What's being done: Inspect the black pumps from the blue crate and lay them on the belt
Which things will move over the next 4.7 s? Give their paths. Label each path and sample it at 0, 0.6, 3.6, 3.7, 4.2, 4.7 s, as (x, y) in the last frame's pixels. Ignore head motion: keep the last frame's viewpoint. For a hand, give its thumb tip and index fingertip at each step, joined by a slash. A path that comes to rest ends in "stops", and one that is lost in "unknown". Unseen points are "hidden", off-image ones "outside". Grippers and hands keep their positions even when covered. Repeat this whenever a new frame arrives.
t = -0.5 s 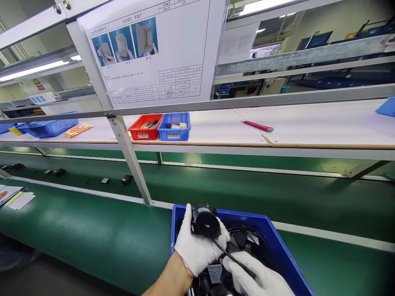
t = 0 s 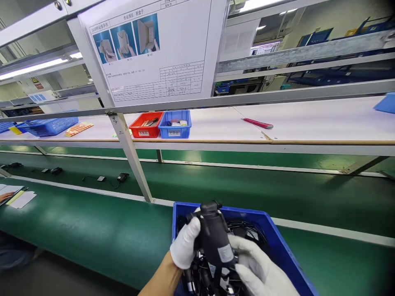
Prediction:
black pump with cable: (214, 234) (229, 244) (205, 150) (200, 152) (180, 177) (180, 177)
left hand: (200, 219)/(221, 216) (228, 268)/(198, 216) (184, 184)/(183, 181) (179, 188)/(178, 184) (164, 208)/(167, 205) (170, 216)/(171, 214)

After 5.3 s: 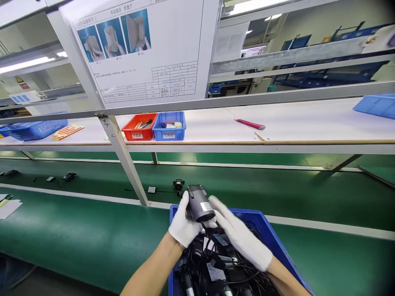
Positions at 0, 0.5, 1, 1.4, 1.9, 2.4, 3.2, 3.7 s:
black pump with cable: (199, 203) (206, 221) (194, 216) (192, 213) (213, 234) (225, 250) (230, 250) (249, 242)
left hand: (185, 191)/(204, 195) (191, 208)/(213, 216) (184, 202)/(205, 209) (181, 201)/(195, 204) (200, 218)/(218, 216) (239, 280)/(195, 215) (244, 272)/(202, 211) (198, 234)/(195, 205)
right hand: (214, 215)/(203, 206) (217, 251)/(222, 268) (206, 240)/(206, 234) (220, 283)/(215, 277) (235, 252)/(229, 242) (215, 261)/(215, 222) (218, 252)/(216, 221) (244, 246)/(230, 223)

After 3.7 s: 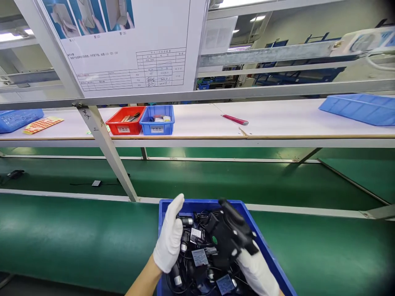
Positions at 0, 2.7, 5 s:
black pump with cable: (231, 232) (179, 180) (179, 180)
black pump with cable: (185, 221) (185, 221) (212, 221)
left hand: (184, 228)/(182, 200) (179, 229)/(180, 224) (203, 203)/(225, 207)

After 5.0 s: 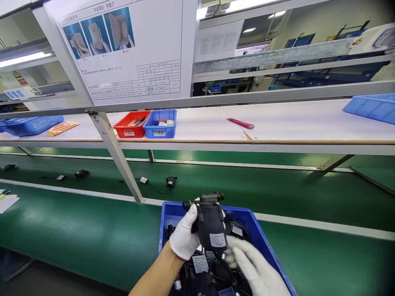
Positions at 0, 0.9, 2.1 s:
black pump with cable: (210, 224) (227, 241) (240, 236)
left hand: (196, 204)/(221, 211) outside/(194, 211) (192, 228)/(195, 208)
right hand: (230, 247)/(222, 233) (216, 248)/(216, 219) (223, 245)/(218, 225)

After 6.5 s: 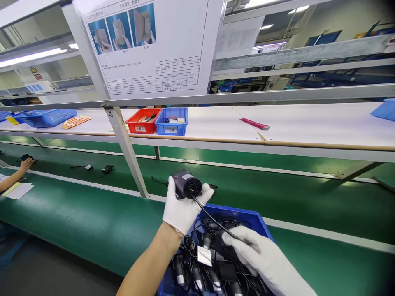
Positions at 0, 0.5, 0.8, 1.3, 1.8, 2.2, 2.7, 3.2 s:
black pump with cable: (187, 185) (204, 211) (204, 218) (220, 232) (222, 239) (224, 246) stops
left hand: (171, 177)/(191, 178) (191, 192)/(221, 208) (189, 197)/(222, 211) (233, 258)/(202, 201) unknown

